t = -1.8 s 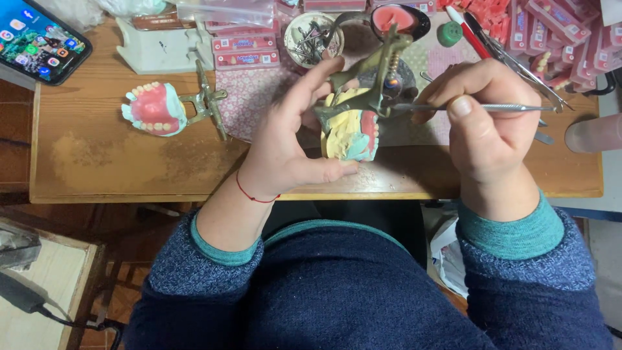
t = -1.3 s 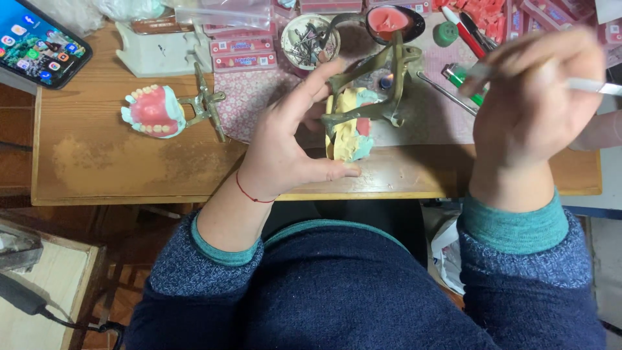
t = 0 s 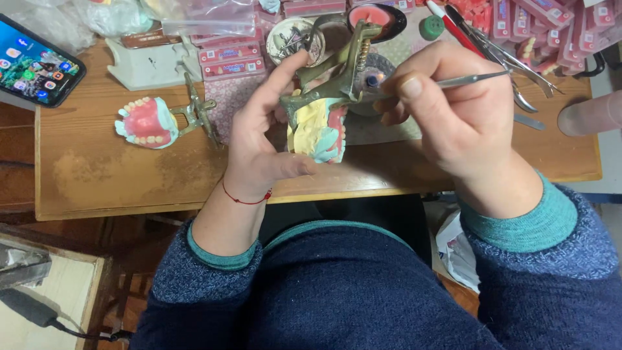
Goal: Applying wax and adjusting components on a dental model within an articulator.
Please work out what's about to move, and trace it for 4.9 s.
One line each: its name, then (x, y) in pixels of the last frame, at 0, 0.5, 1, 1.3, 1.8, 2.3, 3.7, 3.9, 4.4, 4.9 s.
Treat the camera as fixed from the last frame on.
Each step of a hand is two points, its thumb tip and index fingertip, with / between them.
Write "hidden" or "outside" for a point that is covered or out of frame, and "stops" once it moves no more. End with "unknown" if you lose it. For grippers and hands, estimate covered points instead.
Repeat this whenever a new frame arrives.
lower dental model on brass articulator: (321, 109) (317, 109) (312, 102) (308, 98) (310, 119) (310, 118) (298, 99) stops
metal wax spatula: (428, 86) (398, 122) (474, 21) (453, 27) (439, 92) (413, 114) (466, 41) (421, 101) (394, 147) (458, 78)
left hand: (311, 171)/(301, 60) (311, 167)/(300, 58) (296, 160)/(293, 58) (289, 151)/(287, 57) (293, 161)/(299, 69) (292, 161)/(301, 68) (284, 137)/(280, 50) (285, 139)/(284, 48) (289, 147)/(288, 56) (285, 143)/(283, 46)
right hand: (410, 80)/(401, 93) (367, 116)/(378, 116) (493, 5)/(461, 16) (471, 11)/(448, 28) (458, 74)/(427, 98) (399, 113)/(386, 116) (487, 27)/(454, 47) (442, 80)/(412, 96) (363, 142)/(361, 138) (440, 74)/(420, 85)

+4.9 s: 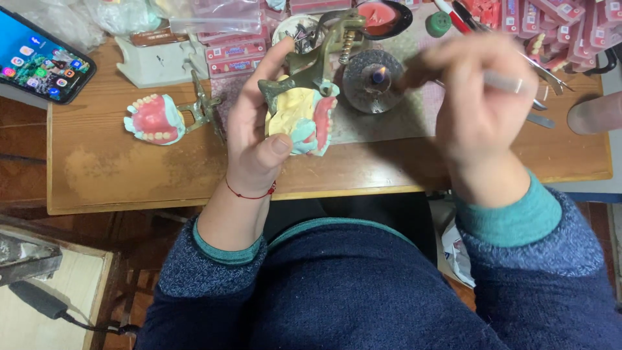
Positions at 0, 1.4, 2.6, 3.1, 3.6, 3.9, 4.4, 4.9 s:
lower dental model on brass articulator: (303, 100) (300, 95) (301, 96) (297, 95) (289, 96) (293, 85) (293, 100) (300, 95)
metal wax spatula: (466, 76) (391, 163) (403, 149) (478, 46) (489, 53) (460, 67) stops
left hand: (289, 141)/(289, 43) (287, 138)/(283, 47) (275, 131)/(289, 43) (267, 127)/(285, 53) (254, 121)/(281, 46) (257, 121)/(271, 40) (278, 155)/(282, 62) (296, 140)/(282, 77)
right hand: (448, 72)/(427, 83) (368, 154)/(368, 146) (384, 153)/(382, 141) (490, 31)/(474, 40) (485, 46)/(474, 58) (479, 57)/(450, 65) (472, 53)/(446, 69) (479, 47)/(452, 70)

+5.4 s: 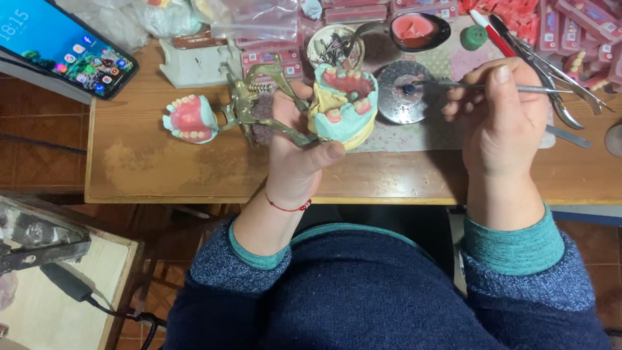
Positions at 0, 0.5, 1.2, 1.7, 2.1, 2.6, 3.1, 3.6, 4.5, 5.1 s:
lower dental model on brass articulator: (330, 105) (331, 105) (332, 117) (331, 122) (329, 119) (331, 113) (341, 113) (344, 113) (345, 115) (348, 117)
metal wax spatula: (489, 87) (503, 43) (488, 149) (422, 197) (418, 200) (525, 115) (503, 55) (497, 73) (434, 172) (453, 152)
left hand: (341, 149)/(311, 95) (350, 148)/(313, 72) (367, 164)/(318, 110) (368, 166)/(313, 118) (367, 165)/(317, 116) (358, 163)/(314, 104) (345, 152)/(325, 92) (345, 148)/(331, 89) (350, 152)/(334, 98) (349, 150)/(335, 91)
right hand: (505, 75)/(478, 93) (524, 29)/(501, 42) (511, 134)/(479, 134) (411, 199)/(416, 181) (402, 208)/(407, 191) (533, 88)/(512, 94) (512, 46)/(489, 58) (514, 57)/(488, 75) (422, 165)/(423, 155) (438, 142)/(437, 137)

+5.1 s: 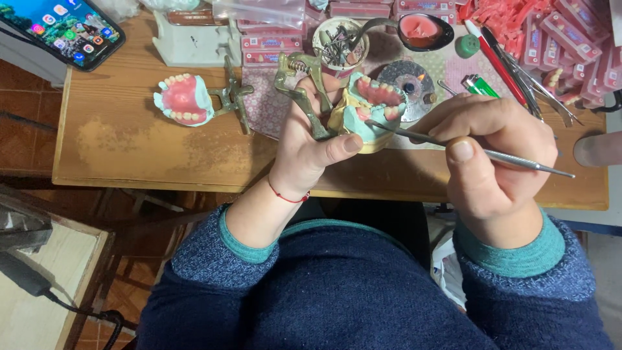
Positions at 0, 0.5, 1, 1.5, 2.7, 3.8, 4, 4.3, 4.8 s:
lower dental model on brass articulator: (356, 109) (358, 109) (358, 110) (358, 123) (354, 123) (383, 111) (384, 109) (382, 109) (372, 109)
metal wax spatula: (469, 149) (485, 154) (503, 42) (501, 109) (572, 62) (460, 126) (460, 123) (457, 124) (443, 120)
left hand: (357, 143)/(342, 82) (359, 144)/(340, 86) (350, 138)/(349, 65) (338, 135)/(349, 72) (329, 143)/(353, 71) (325, 120)/(343, 74) (352, 163)/(344, 66) (363, 172)/(344, 65) (335, 128)/(338, 60)
right hand: (458, 137)/(452, 134) (448, 146)/(455, 137) (521, 29)/(496, 51) (520, 96)/(496, 101) (610, 92)/(568, 66) (366, 174)/(430, 151) (369, 174)/(430, 146) (372, 175)/(428, 145) (363, 173)/(418, 141)

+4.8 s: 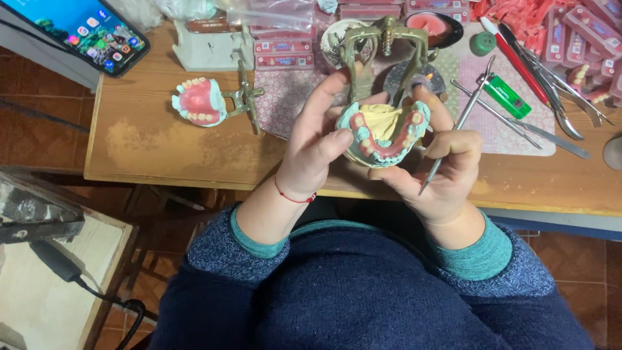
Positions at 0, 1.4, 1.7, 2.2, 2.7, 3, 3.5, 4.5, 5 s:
lower dental model on brass articulator: (385, 115) (391, 121) (396, 122) (397, 121) (394, 123) (388, 129) (387, 130) (385, 124) (385, 124)
metal wax spatula: (458, 125) (474, 129) (479, 134) (482, 138) (480, 144) (473, 166) (472, 166) (472, 151) (473, 148)
left hand: (348, 134)/(352, 68) (364, 153)/(362, 85) (361, 153)/(371, 85) (364, 159)/(373, 84) (380, 184)/(370, 83) (373, 193)/(370, 88) (375, 193)/(370, 87) (376, 193)/(358, 82) (378, 189)/(356, 83)
right hand: (377, 178)/(432, 146) (375, 178)/(443, 147) (369, 177)/(442, 152) (366, 177)/(441, 157) (371, 176)/(433, 160) (370, 179)/(415, 180) (370, 180)/(416, 179) (374, 179)/(423, 169) (372, 181)/(425, 166)

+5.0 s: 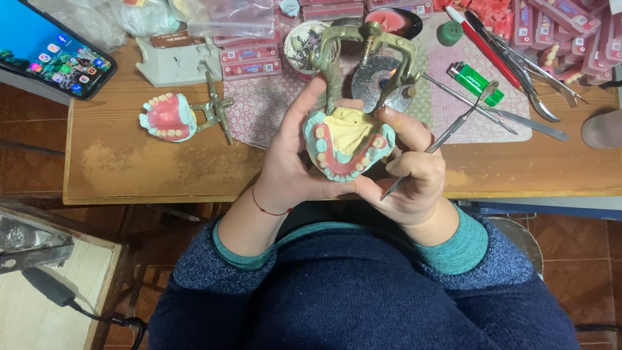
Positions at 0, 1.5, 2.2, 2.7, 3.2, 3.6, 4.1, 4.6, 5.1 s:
lower dental model on brass articulator: (352, 124) (353, 123) (353, 115) (343, 112) (342, 113) (342, 112) (344, 113) (347, 113) (341, 117)
metal wax spatula: (440, 141) (438, 137) (434, 124) (416, 114) (417, 112) (417, 112) (421, 114) (429, 121) (428, 137)
left hand: (350, 190)/(319, 85) (350, 185)/(325, 86) (354, 180)/(312, 77) (362, 175)/(301, 89) (361, 176)/(300, 87) (362, 175)/(301, 86) (359, 174)/(302, 87) (358, 172)/(307, 83) (354, 177)/(303, 84)
right hand: (346, 182)/(395, 163) (342, 181)/(394, 158) (350, 173)/(402, 143) (358, 165)/(396, 142) (356, 166)/(394, 144) (356, 165)/(394, 143) (359, 167)/(397, 144) (359, 167)/(400, 150) (341, 167)/(387, 157)

